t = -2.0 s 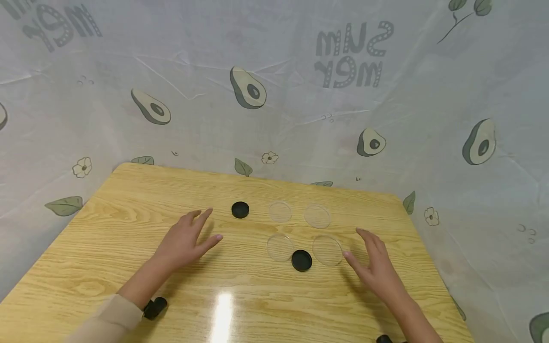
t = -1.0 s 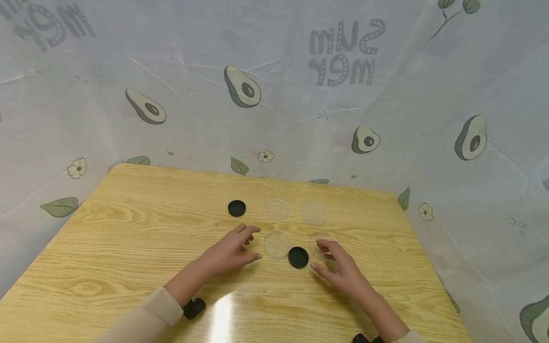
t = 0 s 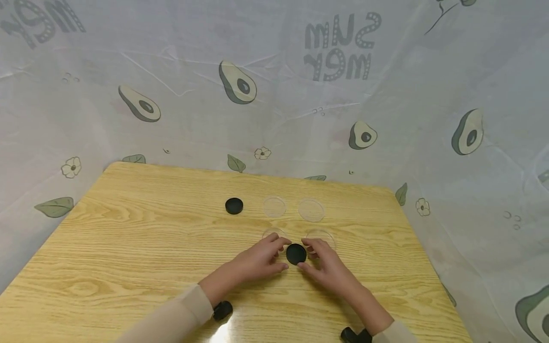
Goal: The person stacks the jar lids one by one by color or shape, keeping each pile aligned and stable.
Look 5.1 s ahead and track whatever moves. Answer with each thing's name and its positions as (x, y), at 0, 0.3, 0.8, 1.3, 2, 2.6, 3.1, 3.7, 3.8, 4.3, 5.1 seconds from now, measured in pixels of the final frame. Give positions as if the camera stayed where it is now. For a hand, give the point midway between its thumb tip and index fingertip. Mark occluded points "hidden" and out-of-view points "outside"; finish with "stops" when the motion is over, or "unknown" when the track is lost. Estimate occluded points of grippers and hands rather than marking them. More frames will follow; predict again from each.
black jar lid: (296, 253) (296, 253) (296, 253) (297, 255) (297, 255) (288, 254) (273, 251) (252, 245) (248, 244) (234, 243) (224, 241)
left hand: (295, 255) (297, 254) (298, 252) (299, 253) (300, 256) (293, 254) (277, 251) (255, 245) (252, 244) (237, 244) (227, 241)
right hand: (305, 252) (304, 252) (303, 252) (302, 254) (300, 256) (291, 255) (277, 251) (256, 246) (252, 245) (239, 243) (228, 240)

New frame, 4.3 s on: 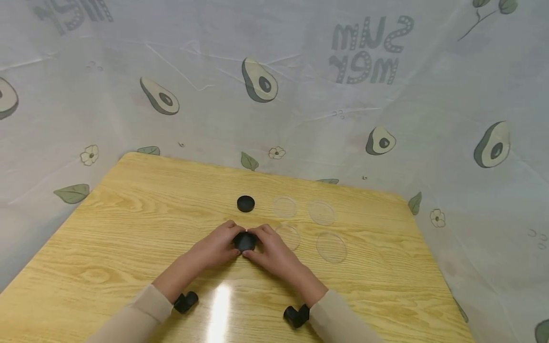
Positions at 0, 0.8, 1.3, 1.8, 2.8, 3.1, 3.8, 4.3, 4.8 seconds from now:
black jar lid: (244, 241) (235, 238) stops
left hand: (247, 242) (238, 238) (237, 239) (236, 238) (243, 202) (244, 201) (251, 202) stops
right hand: (250, 241) (239, 238) stops

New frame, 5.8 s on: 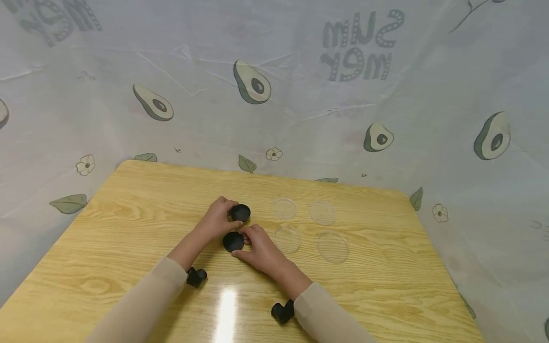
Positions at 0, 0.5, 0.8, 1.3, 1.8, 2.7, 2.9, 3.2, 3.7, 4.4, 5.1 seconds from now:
black jar lid: (240, 213) (234, 217) (231, 222) (228, 230) (230, 237) stops
left hand: (245, 213) (239, 217) (236, 223) (234, 231) (236, 238) stops

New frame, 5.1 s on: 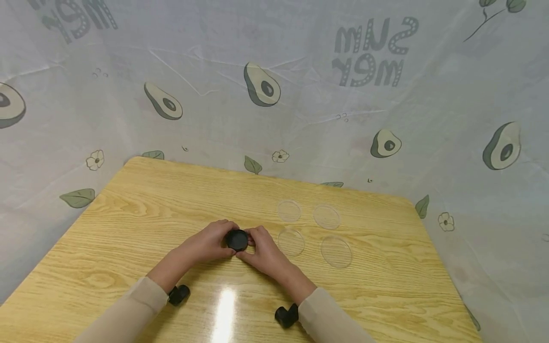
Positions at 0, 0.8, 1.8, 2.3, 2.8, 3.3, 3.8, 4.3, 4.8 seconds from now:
right hand: (244, 244) (272, 232) (293, 240) (293, 241) (291, 243) (290, 248) stops

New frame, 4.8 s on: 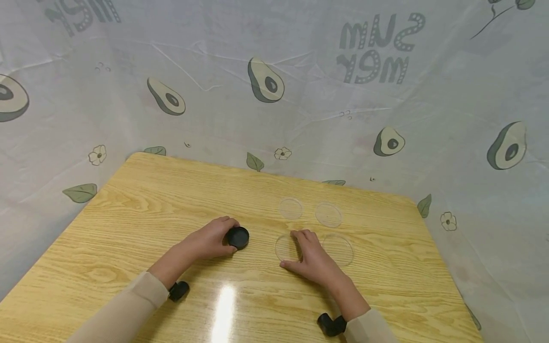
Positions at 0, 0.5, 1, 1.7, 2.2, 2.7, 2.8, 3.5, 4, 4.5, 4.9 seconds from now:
clear plastic lid: (291, 209) (291, 209) (291, 209) (291, 209) (291, 209) (290, 210) (290, 210) (291, 210) (292, 214) (293, 225) (292, 235)
right hand: (291, 247) (293, 242) (302, 217) (301, 207) (297, 207) (297, 206) (297, 207) (297, 208) (299, 212) (300, 224) (299, 235)

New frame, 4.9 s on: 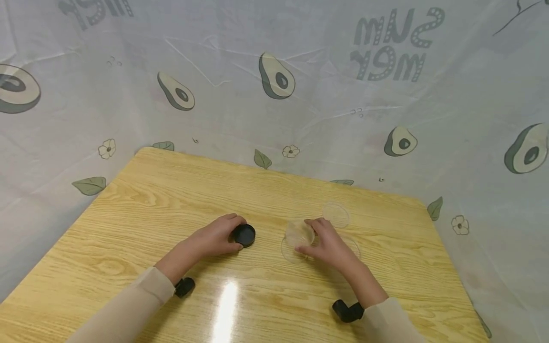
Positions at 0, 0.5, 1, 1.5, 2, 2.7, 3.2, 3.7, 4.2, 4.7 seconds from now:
clear plastic lid: (298, 234) (298, 242) (297, 245) stops
right hand: (306, 234) (304, 242) (302, 245) (302, 245) (301, 245) (301, 245) (301, 246) (308, 241) (340, 239) (346, 247)

